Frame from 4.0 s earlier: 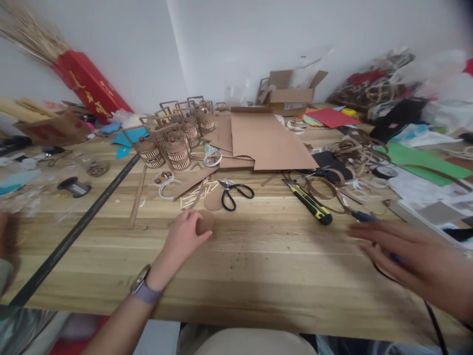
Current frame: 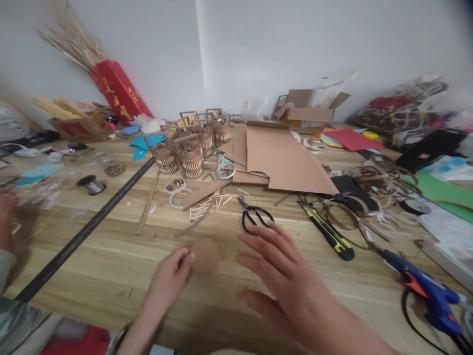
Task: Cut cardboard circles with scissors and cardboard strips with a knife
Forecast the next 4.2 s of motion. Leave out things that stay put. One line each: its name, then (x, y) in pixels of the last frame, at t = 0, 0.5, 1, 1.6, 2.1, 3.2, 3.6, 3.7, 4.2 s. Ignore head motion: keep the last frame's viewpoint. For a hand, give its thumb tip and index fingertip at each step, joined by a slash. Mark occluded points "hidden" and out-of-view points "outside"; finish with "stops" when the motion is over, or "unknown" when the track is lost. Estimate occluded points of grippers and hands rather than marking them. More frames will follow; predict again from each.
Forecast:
cardboard circle: (204, 255) (195, 251) stops
large notched cardboard sheet: (282, 160) (282, 160) (282, 160) (285, 140) (286, 146) (280, 155) stops
long thin cardboard strip: hidden hidden hidden (267, 171) (257, 152) (136, 236) (139, 236) (130, 237) (131, 231)
left hand: (196, 251)/(190, 268) (193, 234)/(190, 232) (228, 212)/(228, 215) (250, 180)/(249, 174) (251, 159)/(254, 157) (172, 177)/(176, 189) (193, 224)/(196, 225) (191, 223)/(195, 223) (181, 217)/(186, 218)

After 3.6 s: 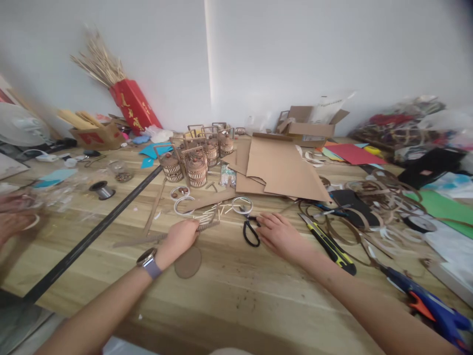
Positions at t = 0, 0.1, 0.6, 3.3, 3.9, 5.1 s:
black scissors: (251, 228) (251, 228) (251, 228) (251, 228) (268, 209) (268, 209)
rectangular cardboard piece: hidden hidden hidden (261, 305) (263, 299) (260, 246)
long thin cardboard strip: (144, 241) (136, 241) (137, 234) (179, 210) stops
left hand: (195, 232)/(198, 233) (193, 230)/(197, 231) (184, 224)/(188, 225) (210, 324)/(208, 332) (207, 276)/(210, 255) (223, 262)/(235, 255)
right hand: (260, 234)/(256, 232) (264, 235)/(261, 234) (285, 213)/(286, 206) (255, 230)/(256, 222) (270, 298)/(258, 261) (291, 279)/(279, 263)

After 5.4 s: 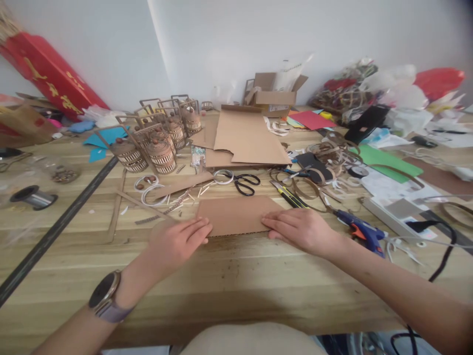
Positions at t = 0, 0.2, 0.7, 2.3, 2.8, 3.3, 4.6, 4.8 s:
large notched cardboard sheet: (248, 138) (248, 138) (248, 138) (250, 134) (252, 121) (253, 123) (246, 137) (246, 137)
rectangular cardboard piece: (238, 215) (240, 233) (243, 236) (246, 224) stops
left hand: (203, 239)/(214, 230) (211, 271)/(215, 258) (217, 276)/(222, 249) unknown
right hand: (269, 237)/(261, 225) (270, 262)/(263, 252) (264, 235)/(259, 235) (273, 167)/(272, 160) (280, 152)/(281, 145) (279, 153)/(280, 147) (302, 181)/(301, 178) (321, 191)/(316, 195)

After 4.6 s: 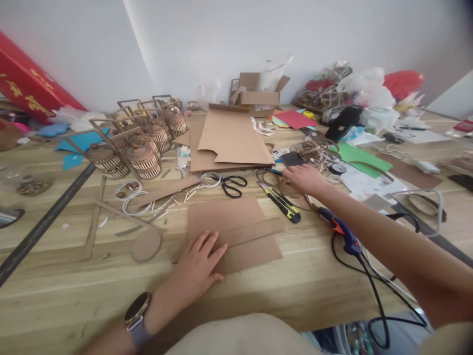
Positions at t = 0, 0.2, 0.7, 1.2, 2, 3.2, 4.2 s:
clear plastic ruler: (233, 238) (237, 235) (235, 237) (237, 252) stops
black and clear pen: hidden (309, 197) (281, 221) (289, 241) stops
left hand: (215, 273)/(225, 247) (217, 272)/(226, 244) (193, 255)/(202, 246) (191, 268)/(200, 261) (181, 268)/(201, 261) stops
right hand: (287, 180)/(286, 177) (304, 190)/(300, 193) (270, 234)/(271, 230) (278, 252)/(276, 248) (284, 246)/(272, 243) stops

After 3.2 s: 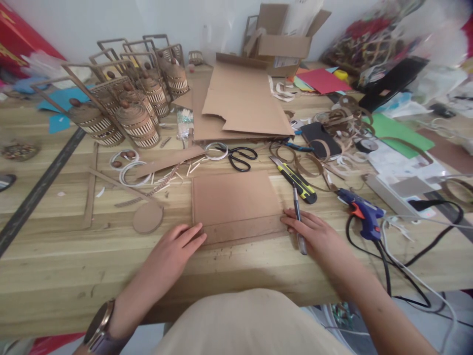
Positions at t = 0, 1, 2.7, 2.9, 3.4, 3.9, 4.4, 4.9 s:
black and clear pen: (299, 220) (298, 222) (324, 251) (330, 265) (285, 261) (300, 245) (296, 245) (295, 244)
left hand: (182, 243)/(205, 236) (182, 244)/(204, 237) (218, 227)/(256, 225) (221, 224)/(260, 226) (223, 228)/(260, 224) (224, 224)/(255, 230) (219, 233)/(249, 233) (222, 229)/(249, 233)
right hand: (294, 227)/(280, 221) (294, 229)/(281, 220) (316, 252)/(297, 237) (295, 248)/(301, 256) (253, 248)/(248, 250) (279, 229)/(273, 221) (274, 229)/(270, 223) (274, 229)/(269, 224)

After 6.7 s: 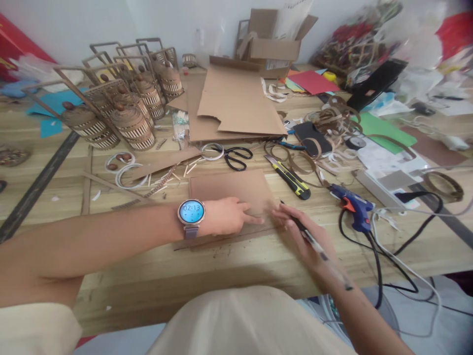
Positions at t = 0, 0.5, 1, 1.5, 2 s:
black and clear pen: (314, 244) (285, 252) (271, 250) (285, 243) (348, 237)
left hand: (228, 225)/(224, 240) (217, 223)/(226, 235) stops
right hand: (285, 220)/(275, 208) (253, 243)/(256, 248) (245, 241)/(246, 247) (256, 234)/(259, 243) (311, 226)/(314, 232)

